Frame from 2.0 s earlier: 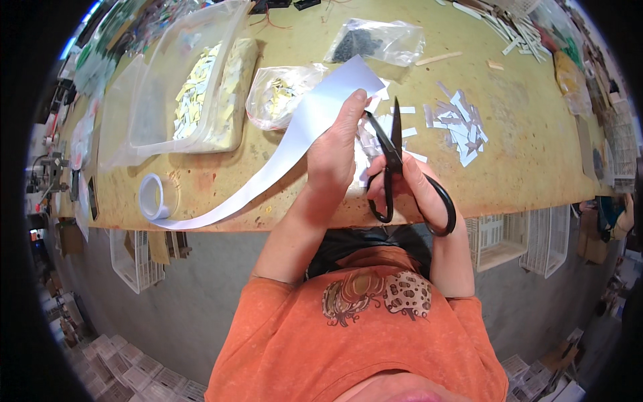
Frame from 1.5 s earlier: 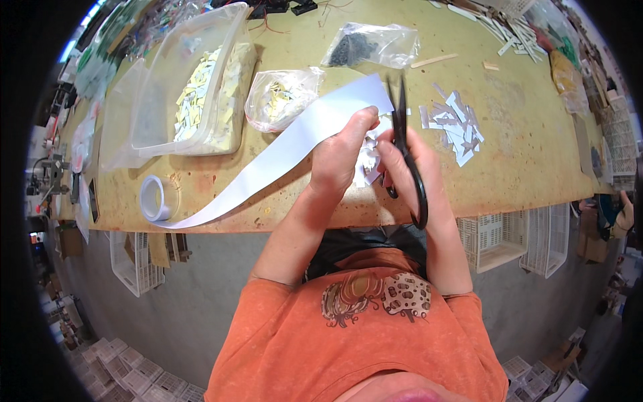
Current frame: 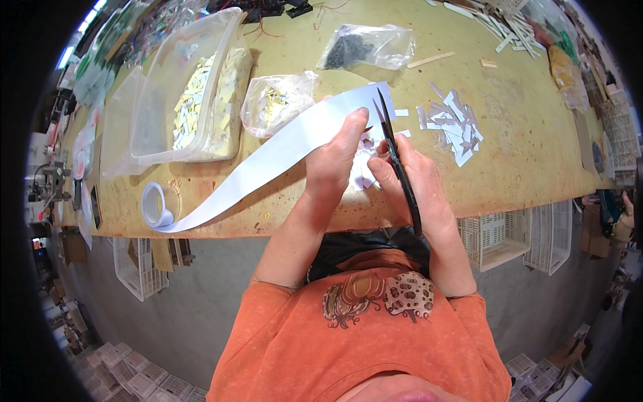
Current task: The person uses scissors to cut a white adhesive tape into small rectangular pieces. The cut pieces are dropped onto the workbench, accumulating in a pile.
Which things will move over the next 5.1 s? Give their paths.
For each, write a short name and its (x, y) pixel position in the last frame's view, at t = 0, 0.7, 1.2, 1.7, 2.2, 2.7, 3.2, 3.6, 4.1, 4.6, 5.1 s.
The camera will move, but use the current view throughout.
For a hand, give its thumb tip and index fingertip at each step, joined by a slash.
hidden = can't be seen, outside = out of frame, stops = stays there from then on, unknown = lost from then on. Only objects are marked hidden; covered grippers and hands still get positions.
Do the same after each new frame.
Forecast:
black scissors: (395, 158) (394, 160) (398, 141) (416, 109) (395, 155) (394, 145) (381, 146) (392, 149) (390, 157) stops
left hand: (363, 111)/(363, 108) (364, 110)/(361, 108) (359, 105)/(358, 102) (359, 106)/(360, 102) (355, 104)/(353, 103) (349, 100)/(349, 94) (368, 105)/(367, 113) (355, 103)/(351, 91) (355, 107)/(354, 100) (363, 108)/(358, 97) (363, 106)/(358, 98)
right hand: (362, 161)/(386, 149) (359, 161)/(386, 156) (388, 138)/(375, 147) (394, 104)/(392, 105) (373, 160)/(383, 156) (398, 140)/(371, 153) (403, 126)/(357, 157) (386, 148)/(372, 156) (363, 160)/(382, 155) (361, 159)/(382, 153) (359, 157)/(382, 155)

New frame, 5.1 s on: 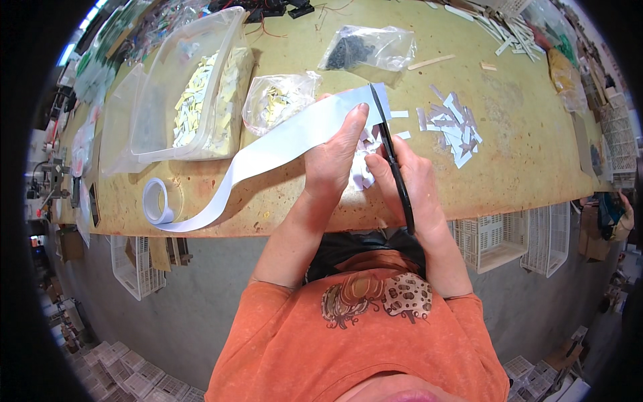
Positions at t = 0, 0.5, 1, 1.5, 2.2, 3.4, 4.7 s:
black scissors: (393, 160) (406, 117) (428, 109) (399, 153) (390, 156) (394, 143) (382, 157)
white adhesive tape roll with unwound strip: (273, 150) (273, 152) (287, 150) (270, 149) (270, 150) (263, 150) (262, 151)
left hand: (364, 106)/(360, 99) (366, 110)/(364, 99) (371, 108)/(381, 105) (358, 105)/(354, 103) (363, 108)/(358, 107) (348, 100)/(347, 95) (361, 106)/(353, 94)
right hand: (360, 157)/(382, 155) (383, 117)/(380, 117) (405, 101)/(404, 102) (380, 156)/(387, 157) (363, 160)/(382, 153) (392, 142)/(371, 150) (353, 164)/(374, 153)

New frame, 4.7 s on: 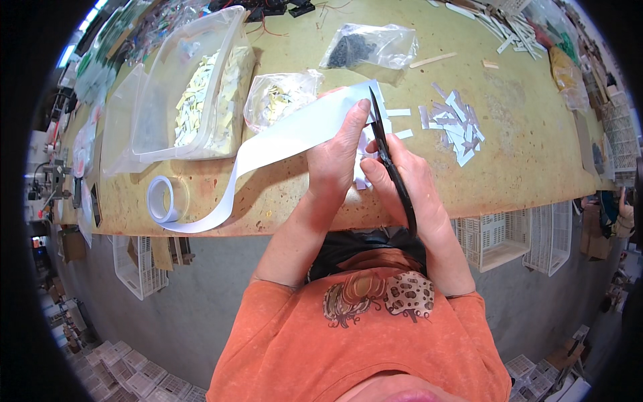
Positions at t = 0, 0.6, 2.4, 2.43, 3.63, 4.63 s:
black scissors: (385, 155) (387, 160) (422, 122) (420, 121) (445, 116) (397, 157)
white adhesive tape roll with unwound strip: (264, 150) (264, 149) (274, 148) (275, 147) (295, 137) (271, 136)
left hand: (363, 104)/(356, 92) (364, 103)/(360, 95) (374, 111)/(378, 97) (378, 113)/(381, 99) (394, 130)/(404, 118) (368, 108)/(367, 106)
right hand: (356, 162)/(377, 152) (351, 165)/(378, 156) (402, 117)/(393, 120) (401, 115)/(392, 119) (425, 113)/(422, 117) (375, 161)/(387, 158)

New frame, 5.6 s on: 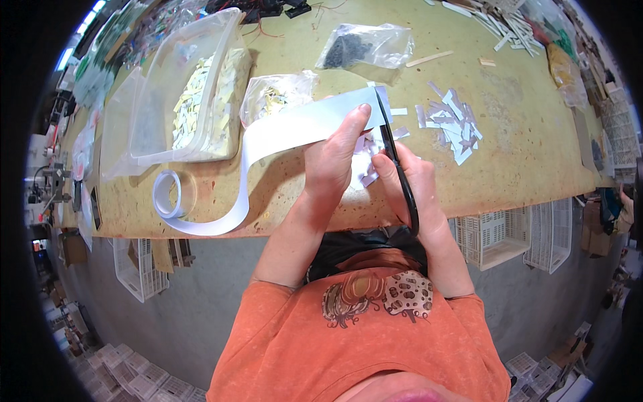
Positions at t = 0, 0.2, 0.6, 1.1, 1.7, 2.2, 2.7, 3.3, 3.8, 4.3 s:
black scissors: (392, 157) (400, 143) (421, 116) (397, 153) (395, 155) (397, 156) (399, 158) (400, 144) (388, 154) (402, 149)
white adhesive tape roll with unwound strip: (265, 138) (264, 139) (278, 136) (272, 141) (272, 142) (273, 140) (272, 140) (263, 137) (267, 141) (263, 137)
left hand: (361, 106)/(363, 104) (361, 106)/(367, 102) (366, 108)/(368, 102) (358, 106)/(357, 103) (361, 107)/(361, 106) (363, 108)/(361, 108) (364, 109)/(363, 107) (347, 101)/(347, 91) (361, 106)/(358, 101) (356, 100)/(357, 89)
right hand: (369, 156)/(380, 157) (381, 140)/(377, 139) (405, 109)/(395, 120) (375, 156)/(387, 153) (367, 157)/(384, 149) (366, 159)/(388, 151) (365, 159)/(389, 156) (402, 139)/(375, 151) (364, 160)/(379, 154) (431, 129)/(372, 159)

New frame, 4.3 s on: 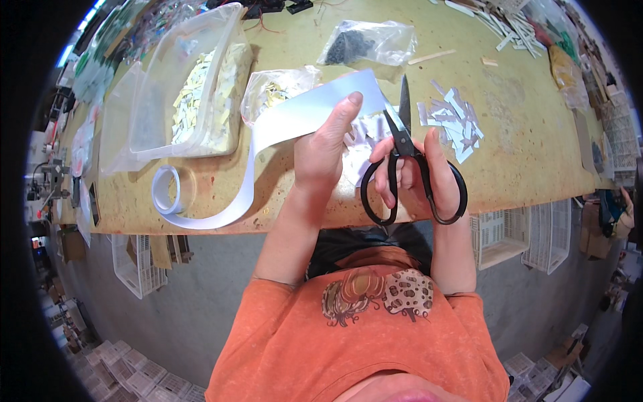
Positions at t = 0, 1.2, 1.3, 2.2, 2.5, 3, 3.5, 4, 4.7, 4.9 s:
black scissors: (404, 147) (388, 155) (388, 155) (390, 158) (397, 150) (398, 148) (397, 150) (388, 152) stops
white adhesive tape roll with unwound strip: (264, 133) (269, 139) (268, 139) (269, 139) (270, 128) (283, 134) (273, 140) stops
left hand: (359, 96)/(359, 86) (365, 104)/(364, 102) (365, 104)/(364, 102) (364, 103)/(364, 101) (356, 99)/(358, 91) (372, 106)/(380, 108) (354, 99)/(354, 94) (364, 104)/(362, 96) stops
right hand: (433, 127)/(374, 156) (359, 159)/(380, 151) (359, 158)/(380, 151) (354, 159)/(381, 154) (370, 144)/(381, 152) (420, 125)/(371, 164) (394, 149)/(378, 161) (364, 156)/(381, 153) (359, 158)/(382, 151) (355, 162)/(382, 153)

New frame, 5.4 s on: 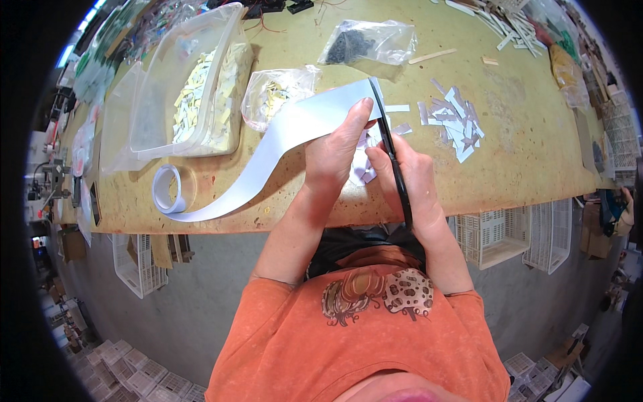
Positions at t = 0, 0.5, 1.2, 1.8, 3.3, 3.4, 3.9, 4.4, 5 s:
black scissors: (393, 156) (409, 117) (402, 146) (395, 149) (391, 154) (391, 154) (393, 156) (394, 155) (409, 116)
white adhesive tape roll with unwound strip: (275, 138) (280, 142) (285, 143) (290, 138) (291, 145) (291, 145) (291, 144) (289, 144) (296, 146)
left hand: (365, 101)/(365, 96) (373, 108)/(375, 104) (354, 100)/(348, 100) (368, 104)/(373, 92) (362, 101)/(355, 107) (362, 101)/(356, 106) (363, 101)/(356, 109) (363, 100)/(357, 104) (369, 101)/(374, 104)
right hand: (361, 150)/(381, 154) (390, 109)/(388, 116) (387, 147)/(384, 151) (420, 130)/(371, 163) (359, 157)/(384, 146) (358, 157)/(385, 145) (356, 157)/(385, 147) (364, 150)/(382, 152) (390, 109)/(384, 111)

